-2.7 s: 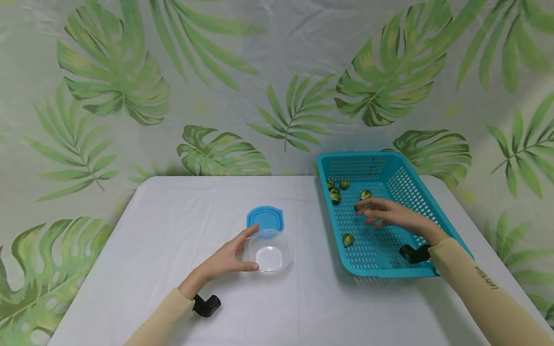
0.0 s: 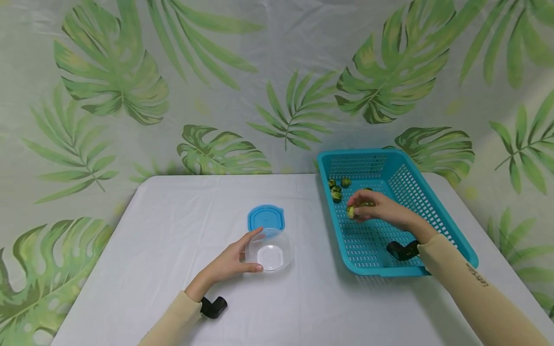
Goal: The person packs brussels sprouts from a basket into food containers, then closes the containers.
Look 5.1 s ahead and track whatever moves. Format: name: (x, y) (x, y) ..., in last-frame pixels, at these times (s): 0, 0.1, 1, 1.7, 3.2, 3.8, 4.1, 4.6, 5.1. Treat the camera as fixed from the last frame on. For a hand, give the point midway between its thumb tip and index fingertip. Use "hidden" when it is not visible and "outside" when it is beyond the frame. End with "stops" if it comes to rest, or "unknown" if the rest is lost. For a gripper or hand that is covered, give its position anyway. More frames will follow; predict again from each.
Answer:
green brussels sprout: (351, 212) (350, 211) (322, 220) (300, 229) (261, 259) stops
right hand: (353, 208) (352, 207) (324, 215) (302, 225) (281, 241) (294, 226) (304, 218) (326, 207) (350, 200)

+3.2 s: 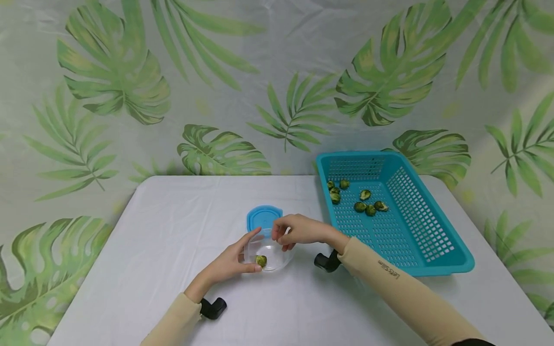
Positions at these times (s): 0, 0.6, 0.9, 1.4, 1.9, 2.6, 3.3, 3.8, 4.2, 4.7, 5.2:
right hand: (280, 241) (293, 226) (304, 218) (325, 207) (348, 200) (368, 196) (376, 201) (375, 203) (372, 205) (373, 204) (373, 198)

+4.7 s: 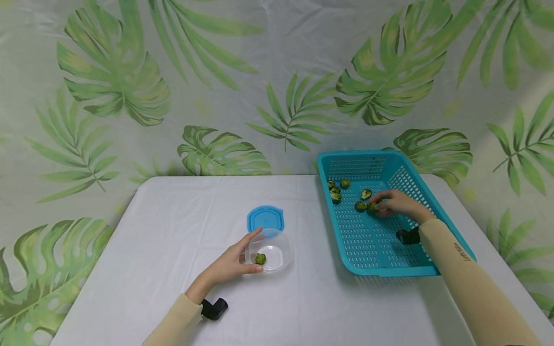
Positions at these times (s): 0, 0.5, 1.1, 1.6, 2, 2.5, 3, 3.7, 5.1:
green brussels sprout: (371, 209) (372, 203) (368, 199) (355, 199) (340, 204) (317, 216) (294, 230) (277, 248) (279, 259)
right hand: (374, 204) (374, 198) (369, 194) (357, 195) (342, 200) (319, 212) (296, 227) (280, 244) (293, 225)

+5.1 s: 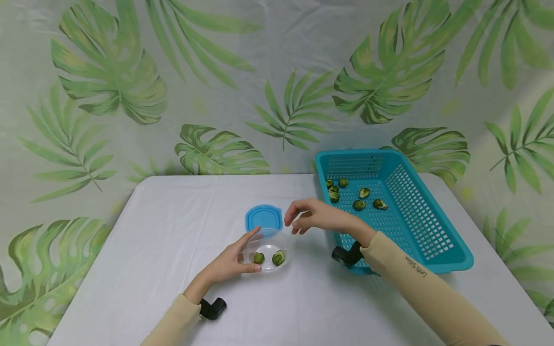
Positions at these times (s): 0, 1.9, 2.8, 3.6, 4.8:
green brussels sprout: (358, 205) (358, 205) (358, 205) (358, 205) (362, 193)
right hand: (292, 224) (357, 190) (365, 195) (361, 200) (364, 188)

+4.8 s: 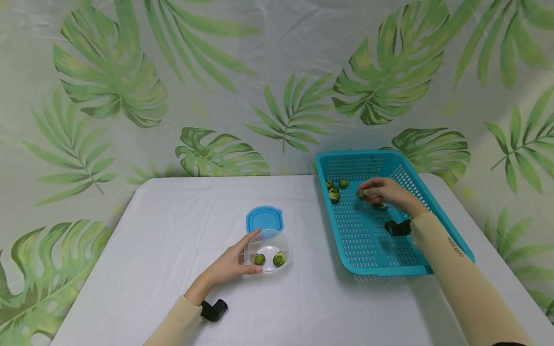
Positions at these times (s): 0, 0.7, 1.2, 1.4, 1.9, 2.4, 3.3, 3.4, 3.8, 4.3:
green brussels sprout: (362, 194) (364, 195) (359, 196) (356, 197) (346, 204) (330, 209) (294, 226) (291, 228) (282, 236) (277, 248)
right hand: (364, 189) (366, 189) (362, 191) (359, 193) (349, 201) (333, 206) (296, 222) (294, 223) (285, 232) (280, 246)

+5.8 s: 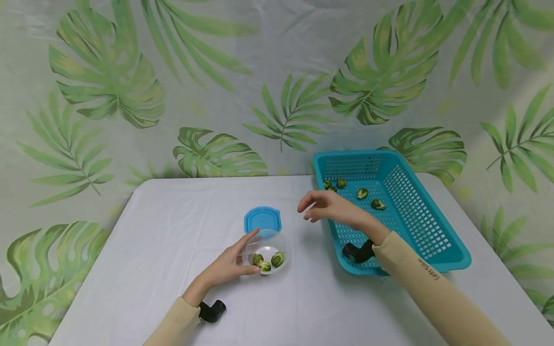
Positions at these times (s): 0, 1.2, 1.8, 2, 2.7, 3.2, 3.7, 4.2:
green brussels sprout: (377, 205) (377, 205) (377, 205) (377, 205) (377, 205) (376, 204) (375, 202) (370, 194)
right hand: (305, 211) (356, 189) (371, 186) (375, 190) (378, 199) (377, 202) (377, 200) (372, 192)

